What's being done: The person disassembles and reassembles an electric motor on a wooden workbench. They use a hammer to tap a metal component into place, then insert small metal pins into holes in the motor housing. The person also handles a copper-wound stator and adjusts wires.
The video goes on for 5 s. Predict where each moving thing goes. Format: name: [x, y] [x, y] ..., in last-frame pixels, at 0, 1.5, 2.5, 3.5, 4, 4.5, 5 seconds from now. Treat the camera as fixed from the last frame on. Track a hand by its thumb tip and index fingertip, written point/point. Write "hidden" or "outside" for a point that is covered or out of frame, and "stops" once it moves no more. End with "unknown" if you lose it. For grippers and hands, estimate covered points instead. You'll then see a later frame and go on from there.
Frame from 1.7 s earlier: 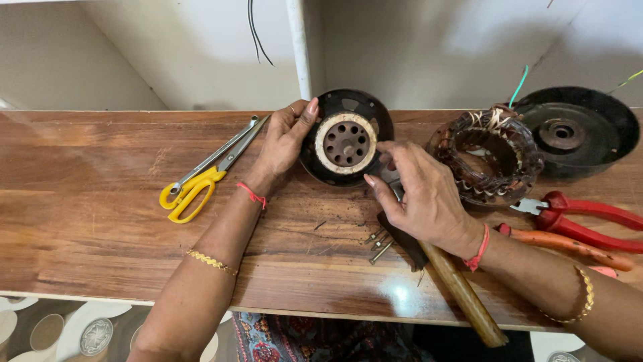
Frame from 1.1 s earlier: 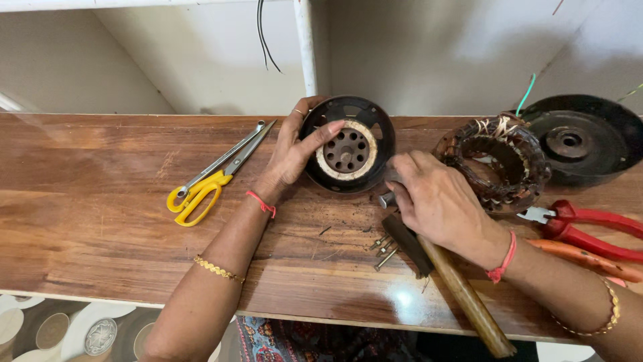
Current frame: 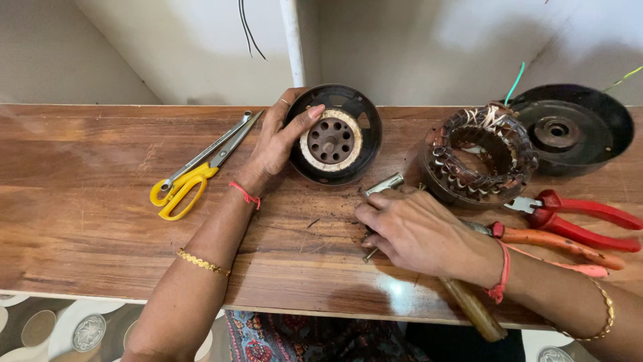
brown sandpaper piece: hidden hidden [362, 136] [355, 142] [352, 158] stops
left hand: [320, 108]/[315, 94] [308, 99]/[304, 76] [330, 114]/[317, 88] [333, 122]/[318, 87] stops
right hand: [374, 243]/[373, 223] [363, 242]/[352, 226] [381, 148]/[367, 135] [366, 178]/[353, 154] [349, 177]/[351, 155] [349, 183]/[348, 158] [347, 177]/[342, 154]

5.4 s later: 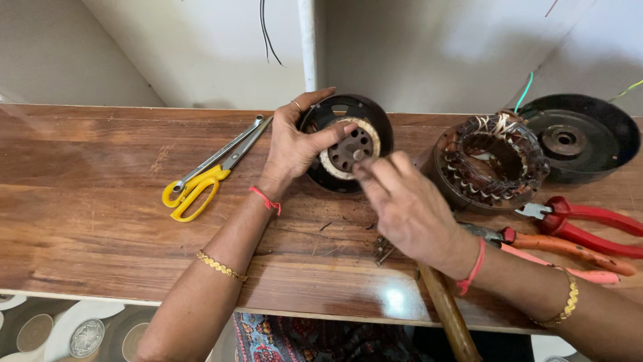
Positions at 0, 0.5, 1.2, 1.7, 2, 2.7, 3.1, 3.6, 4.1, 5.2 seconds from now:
brown sandpaper piece: [365, 164] [366, 129] [363, 144] [338, 171] [376, 123] [363, 145] [341, 165] hidden hidden hidden
left hand: [350, 129]/[335, 92] [333, 101]/[333, 93] [347, 114]/[333, 93] [344, 110]/[330, 91] [346, 109]/[331, 93] [333, 98]/[328, 91] [335, 101]/[328, 92] [332, 110]/[327, 88] [335, 105]/[326, 92] [352, 113]/[327, 94]
right hand: [378, 183]/[357, 168] [385, 172]/[365, 146] [383, 183]/[371, 156] [365, 199]/[342, 177] [400, 156]/[377, 133] [362, 189]/[366, 139] [366, 196]/[345, 165] [334, 163]/[347, 136] [332, 177]/[336, 145] [355, 173]/[350, 136]

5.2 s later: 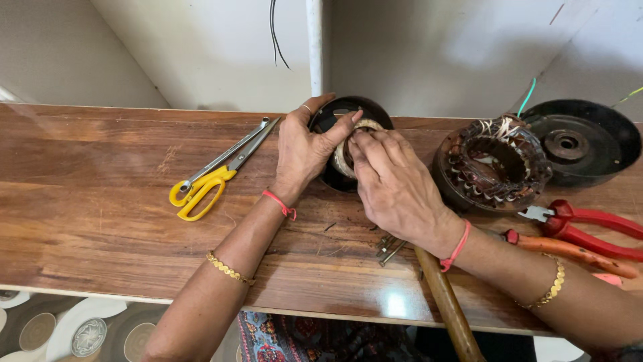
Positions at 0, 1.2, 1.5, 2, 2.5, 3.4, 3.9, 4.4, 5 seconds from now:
brown sandpaper piece: hidden [370, 164] [372, 162] [376, 161] [379, 159] [359, 134] [364, 135] [381, 145] [365, 126]
right hand: [361, 178]/[356, 141] [376, 171]/[364, 160] [355, 150]/[358, 129] [356, 190]/[354, 173] [387, 187]/[383, 180] [388, 141]/[363, 145] [388, 152]/[363, 139] [390, 169]/[385, 152] [384, 150]/[377, 130]

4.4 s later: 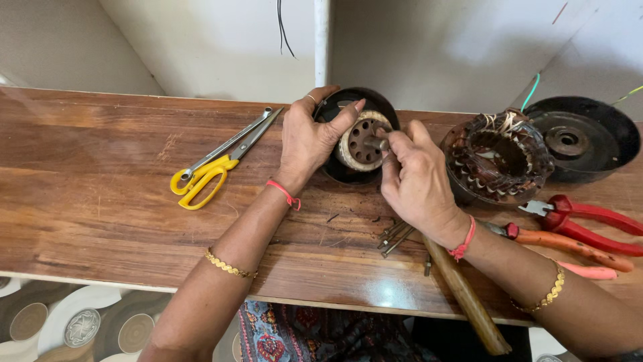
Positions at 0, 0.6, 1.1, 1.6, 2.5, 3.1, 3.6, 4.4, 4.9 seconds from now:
brown sandpaper piece: [384, 134] [370, 113] hidden hidden [370, 119] [383, 131] [362, 158] [361, 130] [348, 157]
right hand: [392, 158]/[388, 141] [388, 138]/[381, 117] [356, 154]/[356, 134] [365, 181]/[368, 169] [397, 145]/[368, 125] [402, 157]/[381, 132] [372, 194]/[361, 168] [355, 160]/[358, 134] [358, 159]/[359, 132]

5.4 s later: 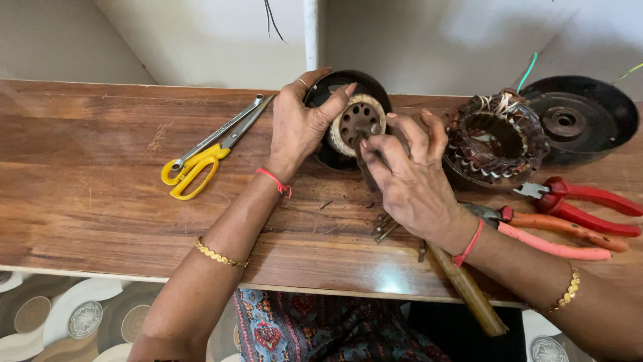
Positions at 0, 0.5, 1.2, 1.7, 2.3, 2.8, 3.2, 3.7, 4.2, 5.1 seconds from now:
black motor housing with rotor: [349, 120] [352, 120] [350, 123] [351, 118] [350, 120] [347, 119] [350, 121] [344, 123] [346, 119] [313, 124]
brown sandpaper piece: [366, 166] [419, 85] [379, 143] [354, 160] [384, 128] [367, 154] [402, 134] [412, 160] [416, 160] [421, 179]
black motor end cover: [575, 120] [575, 120] [575, 120] [575, 120] [575, 120] [575, 120] [575, 120] [575, 120] [575, 120] [594, 116]
left hand: [351, 92]/[326, 72] [352, 91]/[328, 71] [353, 93]/[329, 74] [354, 87]/[329, 71] [355, 103]/[332, 73] [356, 97]/[325, 72] [326, 72]/[331, 76] [313, 72]/[332, 72] [345, 102]/[313, 32] [292, 81]/[297, 74]
right hand: [377, 169]/[364, 152] [412, 102]/[402, 82] [392, 160]/[376, 135] [366, 180]/[364, 144] [408, 139]/[385, 104] [375, 171]/[376, 152] [412, 153]/[405, 154] [428, 189]/[406, 171] [409, 203]/[397, 185] [522, 84]/[537, 70]

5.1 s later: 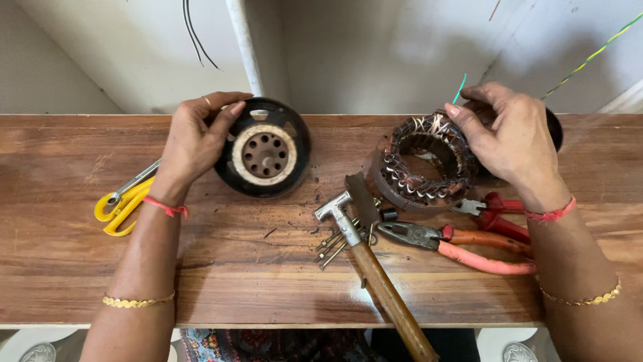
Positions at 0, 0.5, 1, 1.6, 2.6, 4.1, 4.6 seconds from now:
black motor housing with rotor: [262, 148] [229, 147] [209, 157] [203, 156] stops
brown sandpaper piece: [362, 199] [362, 199] [362, 199] [362, 199] [362, 199] [327, 220] [335, 219]
copper-wound stator: [424, 163] [424, 163] [424, 163] [424, 163] [393, 154] [334, 148] [343, 152]
black motor end cover: [522, 133] [517, 132] [494, 137] [492, 134] [482, 130] [437, 146] [437, 146]
left hand: [238, 107]/[245, 99] [204, 107]/[215, 101] [189, 113]/[191, 109] [392, 143]/[344, 107] [364, 135]/[366, 114] [354, 135]/[316, 90] [353, 209]/[352, 164]
right hand: [455, 106]/[469, 91] [455, 99]/[463, 95] [472, 83]/[479, 93] [478, 82]/[488, 89] [519, 105]/[525, 96] [361, 244]/[338, 217] [353, 251]/[330, 218]

